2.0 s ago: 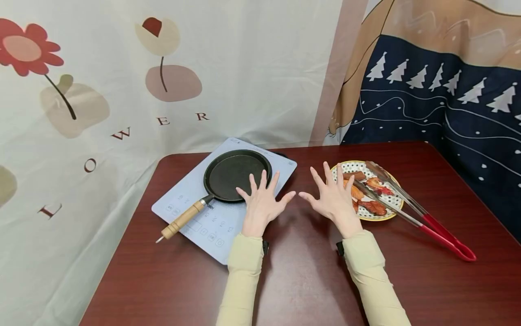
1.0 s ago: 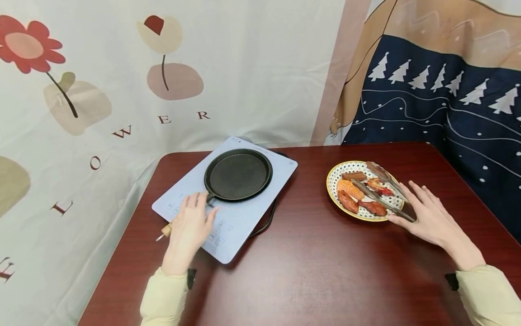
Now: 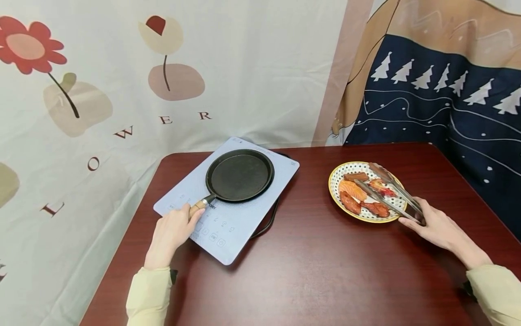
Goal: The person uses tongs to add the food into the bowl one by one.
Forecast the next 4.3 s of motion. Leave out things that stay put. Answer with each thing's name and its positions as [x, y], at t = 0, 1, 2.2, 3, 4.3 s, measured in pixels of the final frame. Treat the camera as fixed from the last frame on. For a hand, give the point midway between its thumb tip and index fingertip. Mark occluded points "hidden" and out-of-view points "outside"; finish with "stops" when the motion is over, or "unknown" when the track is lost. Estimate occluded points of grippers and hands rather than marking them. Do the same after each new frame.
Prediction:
metal tongs with red handles: [415, 214] [439, 205] [438, 208] [439, 198] [372, 167]
orange-brown chicken drumette: [376, 209] [376, 209] [377, 207] [378, 190] [311, 160]
right hand: [400, 210] [427, 210] [426, 213] [428, 203] [352, 168]

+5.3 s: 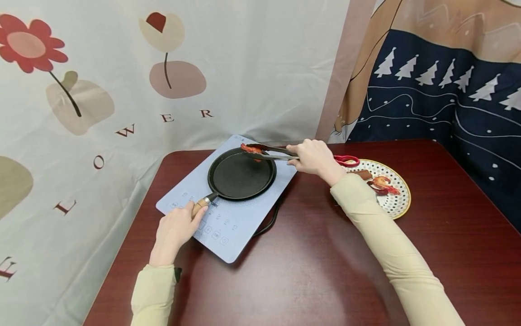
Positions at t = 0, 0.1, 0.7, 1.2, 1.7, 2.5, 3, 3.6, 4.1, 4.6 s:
metal tongs with red handles: [295, 155] [292, 155] [281, 159] [281, 159] [286, 160] [324, 170] [367, 182] [424, 199] [443, 208] [447, 204]
orange-brown chicken drumette: [252, 150] [249, 151] [244, 153] stops
right hand: [280, 156] [276, 157] [267, 160] [266, 159] [271, 159] [307, 168] [349, 179] [404, 197] [424, 208] [430, 207]

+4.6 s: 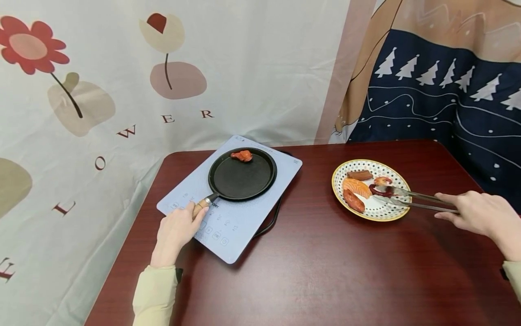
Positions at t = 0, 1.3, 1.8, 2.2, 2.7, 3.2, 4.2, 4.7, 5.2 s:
metal tongs with red handles: [448, 205] [447, 196] [437, 190] [411, 182] [368, 173] [326, 170] [273, 175] [266, 172] [264, 172]
dark red octopus tentacle piece: [379, 191] [383, 180] [374, 171] [352, 166] [313, 161] [277, 162] [235, 166] [231, 164] [231, 163]
right hand: [431, 208] [436, 198] [426, 192] [398, 183] [354, 175] [312, 171] [265, 172] [258, 170] [255, 170]

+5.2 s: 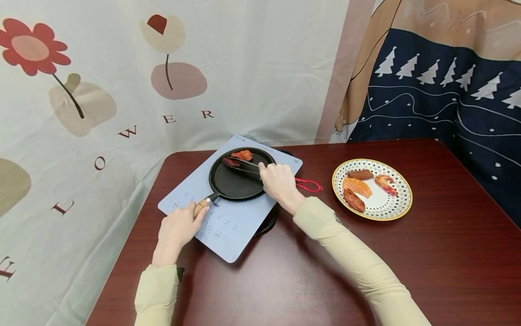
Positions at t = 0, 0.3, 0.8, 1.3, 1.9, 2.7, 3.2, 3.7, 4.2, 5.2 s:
metal tongs with red handles: [265, 172] [265, 172] [265, 174] [274, 175] [308, 180] [385, 194] [427, 206] [432, 212] [431, 211] [428, 209]
right hand: [255, 170] [253, 171] [254, 172] [264, 173] [295, 180] [367, 190] [411, 202] [417, 210] stops

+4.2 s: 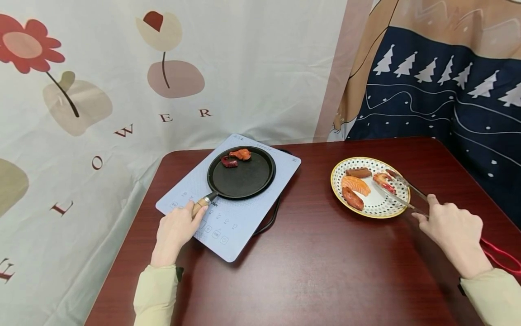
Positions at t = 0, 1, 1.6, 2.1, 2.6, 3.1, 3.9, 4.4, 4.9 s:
metal tongs with red handles: [429, 209] [426, 207] [427, 205] [424, 201] [404, 196] [368, 186] [313, 183] [278, 188] [261, 186]
shrimp with red tail: [383, 181] [390, 182] [390, 179] [386, 174] [365, 167] [330, 161] [274, 163] [242, 172] [227, 172]
right hand: [417, 209] [415, 208] [416, 203] [413, 199] [391, 192] [358, 184] [299, 181] [268, 187] [250, 183]

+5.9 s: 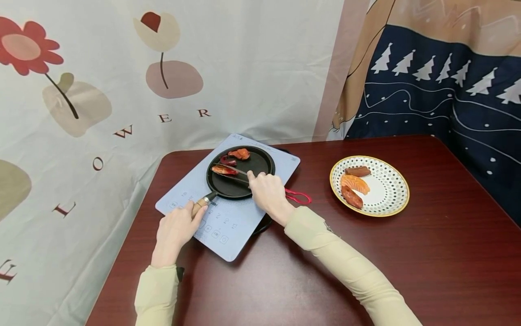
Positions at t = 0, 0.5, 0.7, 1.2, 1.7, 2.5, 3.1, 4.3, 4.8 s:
metal tongs with red handles: [253, 181] [253, 182] [253, 182] [257, 183] [272, 177] [333, 185] [388, 194] [420, 205] [420, 206]
right hand: [243, 179] [241, 180] [241, 180] [243, 180] [257, 177] [313, 186] [367, 191] [395, 202] [395, 203]

